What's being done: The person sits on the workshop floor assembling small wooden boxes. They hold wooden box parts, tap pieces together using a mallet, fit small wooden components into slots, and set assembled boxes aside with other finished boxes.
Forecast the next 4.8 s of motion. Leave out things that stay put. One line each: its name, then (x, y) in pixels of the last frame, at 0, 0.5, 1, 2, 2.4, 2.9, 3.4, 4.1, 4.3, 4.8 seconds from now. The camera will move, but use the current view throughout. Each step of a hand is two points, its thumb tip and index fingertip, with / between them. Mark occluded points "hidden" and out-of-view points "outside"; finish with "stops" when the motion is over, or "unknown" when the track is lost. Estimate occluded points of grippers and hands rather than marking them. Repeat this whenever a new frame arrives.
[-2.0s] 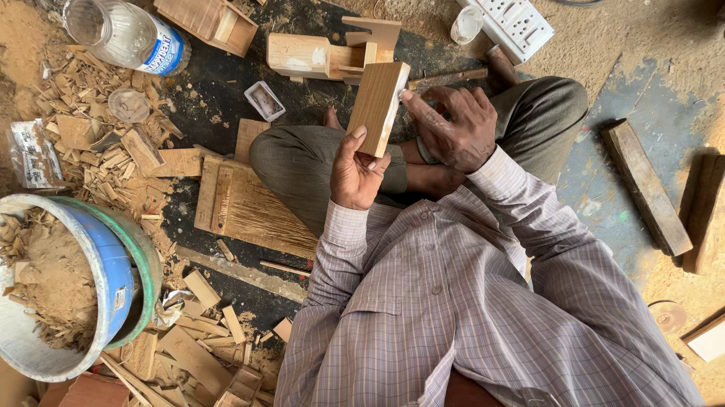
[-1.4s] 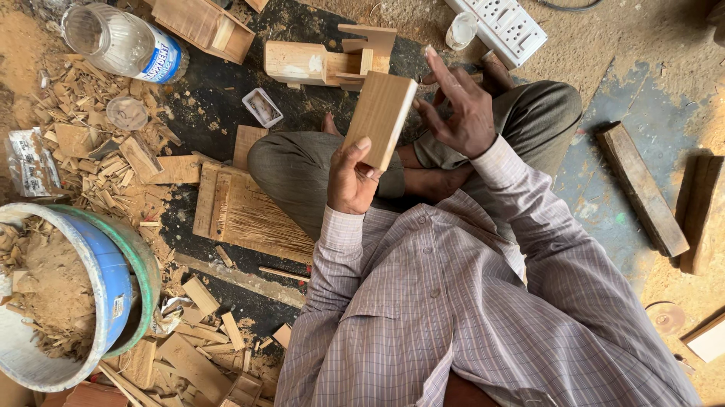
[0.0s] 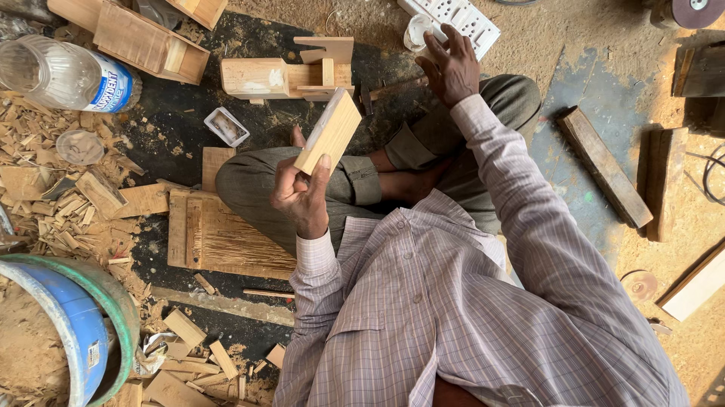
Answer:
flat rectangular wooden panel: (328, 132) (305, 115) (321, 63) (320, 61) (320, 63) (321, 62) (320, 62) (321, 75) (325, 93) hidden
wooden box assembly with notched sides: (290, 78) (290, 78) (290, 78) (290, 78) (290, 78) (290, 78) (290, 78) (264, 78) (269, 80) (294, 51)
left hand: (324, 160)/(314, 151) (277, 130)/(274, 126) (295, 50)/(296, 56) (313, 71)/(296, 49) (315, 73)/(284, 43) (313, 72)/(273, 38) (314, 71)/(281, 34) (314, 83)/(278, 48) (286, 77)/(271, 62) (316, 94)/(289, 58)
right hand: (409, 52)/(422, 17) (406, 40)/(423, 27) (355, 89)/(379, 46) (347, 71)/(371, 41) (346, 74)/(368, 50) (346, 73)/(368, 48) (342, 24)/outside (333, 33)/(333, 38) (322, 37)/(336, 31) (309, 45)/outside

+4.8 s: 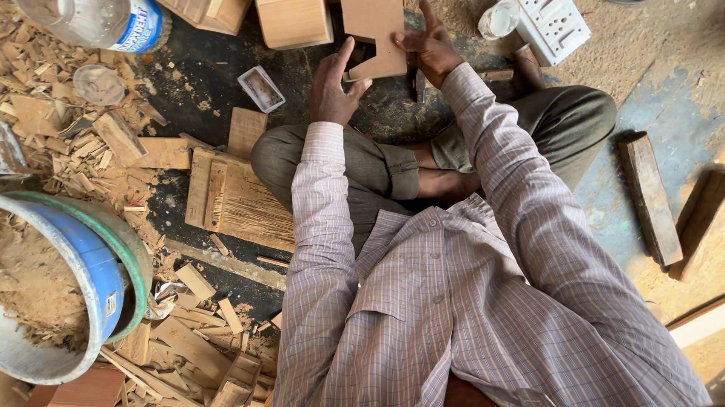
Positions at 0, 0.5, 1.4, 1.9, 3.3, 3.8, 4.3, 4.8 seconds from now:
wooden box assembly with notched sides: (357, 23) (373, 21) (368, 22) stops
left hand: (373, 79)/(350, 32) (370, 70)/(376, 49) (372, 68)/(376, 51) (247, 74)/(248, 62) (258, 75)/(263, 79) (271, 88)/(269, 77) (309, 80)/(307, 78) (307, 78)/(300, 76)
right hand: (382, 27)/outside (397, 67)/outside (411, 53)/(459, 1) (446, 96)/(454, 41) (443, 86)/(449, 35) (451, 87)/(447, 39) stops

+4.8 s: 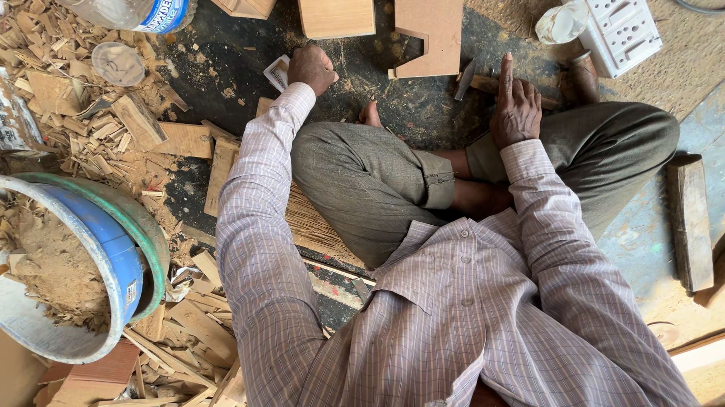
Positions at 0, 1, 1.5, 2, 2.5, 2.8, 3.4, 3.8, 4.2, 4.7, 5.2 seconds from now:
hammer with wooden handle: (491, 85) (507, 94) (503, 107) (525, 99) (512, 101) (475, 90) (463, 78) (469, 76) (467, 73) (486, 64) (456, 48)
left hand: (342, 73)/(335, 71) (363, 57)/(368, 59) (438, 64)/(445, 56) (437, 68)/(442, 53) (446, 67)/(445, 54) (449, 69)/(442, 56) (448, 70)/(440, 56) (448, 68)/(441, 54) (446, 67)/(440, 53) (451, 69)/(452, 50) (434, 77)/(437, 53)
right hand: (501, 92)/(510, 45) (516, 91)/(531, 50) (502, 132)/(521, 109) (537, 126)/(532, 109) (528, 127)/(531, 103) (497, 124)/(522, 88) (486, 116)/(502, 78) (485, 115)/(502, 78) (487, 112)/(503, 75) (495, 99)/(520, 60) (449, 74)/(498, 15)

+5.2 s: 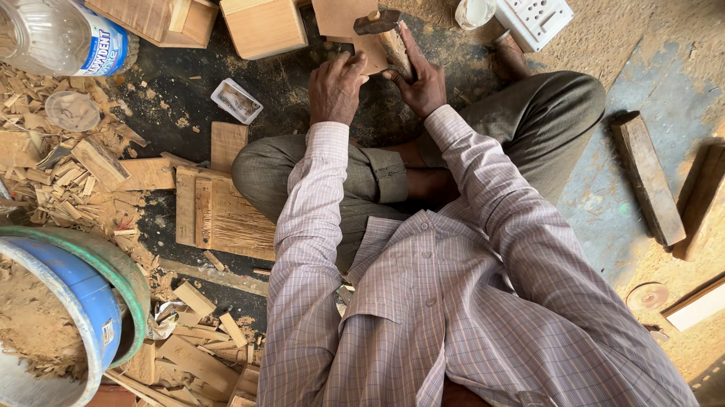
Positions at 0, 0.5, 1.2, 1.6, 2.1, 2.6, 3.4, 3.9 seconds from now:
hammer with wooden handle: (393, 49) (390, 53) (416, 86) (420, 84) (400, 77) (417, 81) (408, 75) (400, 75)
right hand: (373, 69)/(399, 6) (375, 67)/(391, 10) (419, 104)/(429, 78) (420, 103)/(432, 76) (411, 105)/(412, 69) (414, 102)/(420, 70) (411, 107)/(416, 72) (413, 106)/(410, 71)

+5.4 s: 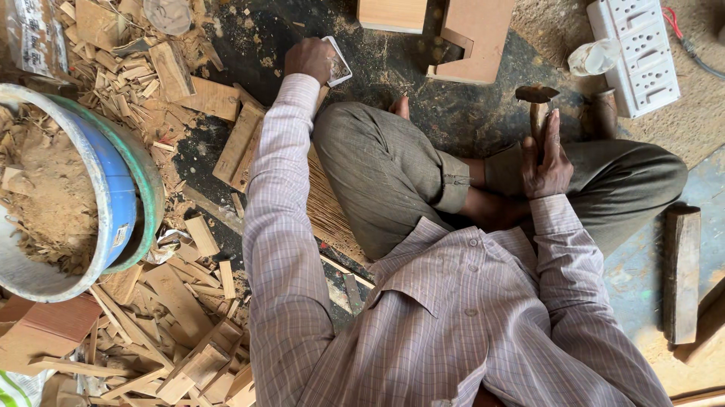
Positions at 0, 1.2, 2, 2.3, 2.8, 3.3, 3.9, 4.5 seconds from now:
hammer with wooden handle: (539, 119) (536, 117) (544, 119) (546, 119) (545, 118) (544, 119) (482, 80) (470, 80)
left hand: (333, 61)/(334, 55) (347, 47)/(353, 39) (442, 61)/(447, 20) (445, 57)/(441, 9) (440, 61)/(446, 11) (442, 65)/(442, 26) (448, 68)/(442, 38) (445, 70)/(440, 39)
right hand: (527, 139)/(557, 112) (526, 137)/(555, 110) (533, 141)/(566, 113) (534, 140)/(567, 112) (534, 140)/(567, 112) (533, 141)/(566, 111) (482, 111)/(497, 75) (476, 113)/(485, 80)

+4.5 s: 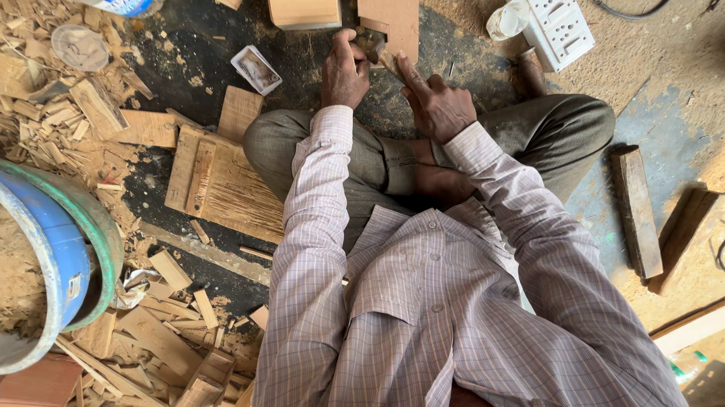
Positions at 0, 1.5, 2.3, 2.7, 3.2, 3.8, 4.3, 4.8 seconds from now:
wooden box assembly with notched sides: (374, 11) (375, 10) (373, 8) (375, 9) (375, 7) (374, 5) (373, 1) (360, 18)
hammer with wooden handle: (390, 62) (409, 70) (407, 64) (401, 71) (407, 70) (389, 66) (441, 68) (485, 103)
left hand: (368, 57)/(354, 27) (366, 59)/(368, 41) (366, 65)/(367, 52) (366, 66)/(366, 52) (366, 64)/(367, 50) (363, 67)/(370, 57) (371, 60)/(369, 45) (393, 7)/outside
right hand: (404, 94)/(403, 59) (417, 96)/(425, 58) (404, 88)/(415, 52) (399, 98)/(402, 63) (406, 91)/(413, 56) (402, 97)/(398, 62) (439, 98)/(460, 58) (479, 125)/(493, 97)

